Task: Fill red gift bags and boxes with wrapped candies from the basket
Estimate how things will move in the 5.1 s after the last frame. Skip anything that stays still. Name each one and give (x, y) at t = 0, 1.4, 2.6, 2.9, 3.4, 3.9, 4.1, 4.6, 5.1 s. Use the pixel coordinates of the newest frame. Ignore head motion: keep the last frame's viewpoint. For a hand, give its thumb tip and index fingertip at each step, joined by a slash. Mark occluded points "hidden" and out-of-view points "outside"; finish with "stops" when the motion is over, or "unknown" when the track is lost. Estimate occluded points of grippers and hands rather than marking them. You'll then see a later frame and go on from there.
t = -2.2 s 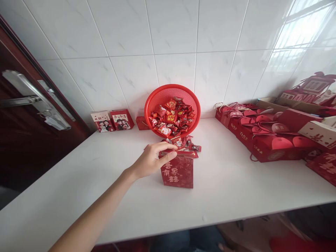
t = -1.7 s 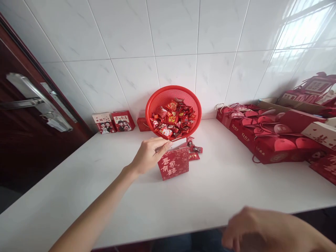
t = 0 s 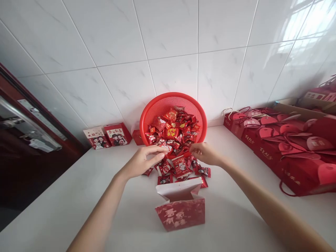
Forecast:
bunch of red wrapped candies: (180, 166) (184, 166) (175, 153) (174, 154) (173, 161) (174, 157) (174, 158) (178, 159) (205, 140)
left hand: (165, 156)/(169, 154) (175, 173)/(178, 171) (171, 154)/(170, 159) (175, 158)/(176, 158) (174, 160)/(175, 163) (175, 159)/(175, 160) (174, 159)/(169, 170) (176, 161)/(167, 173) (156, 149)/(158, 148)
right hand: (195, 152)/(191, 155) (199, 180)/(196, 172) (180, 158)/(183, 159) (181, 158)/(183, 159) (178, 162)/(179, 162) (181, 153)/(186, 153) (180, 155)/(183, 154) (179, 158)/(179, 158) (203, 134)/(206, 136)

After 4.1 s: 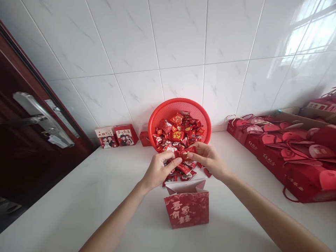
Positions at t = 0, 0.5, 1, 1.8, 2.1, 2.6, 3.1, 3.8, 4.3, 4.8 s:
bunch of red wrapped candies: (183, 155) (187, 157) (210, 141) (205, 145) (197, 148) (200, 146) (196, 149) stops
red candy with round white label: hidden hidden hidden (172, 143) (183, 146) (188, 154) (182, 153) (185, 156) (185, 155) (189, 154)
left hand: (182, 157)/(176, 167) (183, 160)/(174, 171) (164, 149)/(165, 148) (169, 140)/(170, 143) (180, 146)/(180, 151) (193, 162)/(189, 167) (182, 150)/(180, 156) (185, 151)/(183, 153) (183, 150)/(182, 154) (184, 150)/(184, 150)
right hand: (188, 153)/(190, 153) (187, 156)/(186, 157) (209, 136)/(211, 138) (198, 142)/(200, 144) (191, 151)/(192, 149) (192, 150)/(197, 150) (189, 155)/(193, 153) (191, 158)/(193, 153) (189, 160)/(190, 157) (190, 152)/(189, 151)

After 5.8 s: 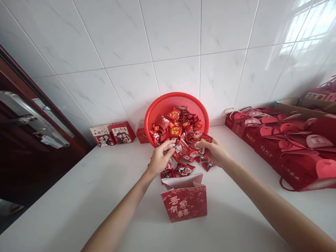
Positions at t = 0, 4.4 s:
bunch of red wrapped candies: (202, 143) (194, 146)

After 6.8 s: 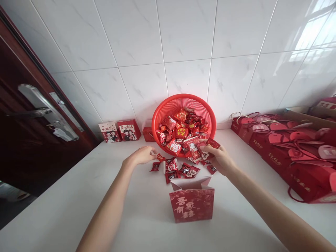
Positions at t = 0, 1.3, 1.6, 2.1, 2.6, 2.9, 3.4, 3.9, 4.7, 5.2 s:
bunch of red wrapped candies: (201, 149) (200, 150) (199, 149) (199, 149) (199, 149) (199, 149) (201, 149) (200, 148) (208, 140) (208, 142)
small dark red wrapped candy: (155, 167) (157, 143) (159, 143) (166, 145) (170, 140) (167, 139) (180, 145) (183, 146) hidden hidden
left hand: (159, 159)/(158, 157) (164, 150)/(164, 142) (165, 148)/(164, 143) (164, 145)/(165, 145) (169, 145)/(169, 144) (172, 145)/(169, 133) (183, 148)/(179, 139) (187, 151)/(182, 143) unknown
right hand: (199, 146)/(199, 141) (197, 148)/(197, 142) (197, 148)/(197, 144) (196, 148)/(196, 144) (197, 148)/(197, 143) (197, 148)/(197, 144) (197, 152)/(194, 142) (197, 150)/(195, 141) (205, 142)/(206, 137) (205, 143)/(209, 138)

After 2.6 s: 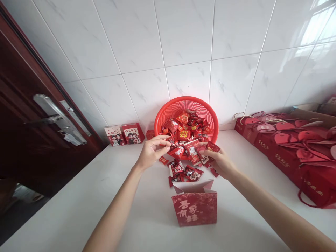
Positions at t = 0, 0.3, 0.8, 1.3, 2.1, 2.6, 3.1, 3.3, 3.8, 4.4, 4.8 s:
red paper gift bag: (195, 205) (195, 205) (195, 205) (195, 205) (195, 205) (195, 205) (195, 205) (195, 205) (195, 197) (193, 185) (193, 185)
bunch of red wrapped candies: (201, 151) (201, 151) (202, 151) (202, 150) (210, 142) (209, 144) (212, 143) (214, 142) (219, 140) (207, 160) (202, 161)
small dark red wrapped candy: (172, 143) (169, 142) (181, 148) (185, 148) hidden hidden hidden hidden hidden hidden hidden
left hand: (171, 148)/(171, 146) (173, 148)/(170, 135) (184, 151)/(181, 142) (189, 153)/(184, 146) unknown
right hand: (199, 150)/(199, 145) (199, 151)/(199, 146) (198, 154)/(196, 145) (199, 152)/(197, 144) (206, 145)/(208, 140) (207, 145)/(210, 141) (208, 145)/(210, 141) (211, 143)/(213, 138) (213, 142)/(215, 133) (205, 170)/(202, 157) (203, 168)/(191, 160)

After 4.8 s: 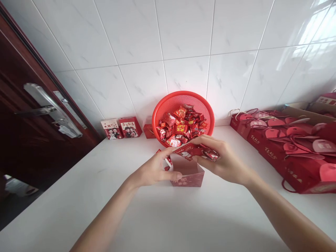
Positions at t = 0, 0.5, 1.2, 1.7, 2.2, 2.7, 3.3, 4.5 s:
bunch of red wrapped candies: (197, 151) (202, 151) (209, 152) (189, 165) hidden hidden hidden hidden
left hand: (186, 176)/(188, 146) (185, 175)/(186, 156) (183, 176)/(184, 155) (184, 175)/(188, 154) (183, 159)/(185, 155) (178, 153)/(176, 138) (177, 153)/(177, 149) (181, 155)/(181, 160)
right hand: (197, 157)/(186, 150) (190, 158)/(194, 151) (201, 145)/(208, 144) (185, 162)/(174, 158) (194, 144)/(192, 141) (192, 156)/(187, 148) (193, 147)/(186, 147) (195, 150)/(191, 153)

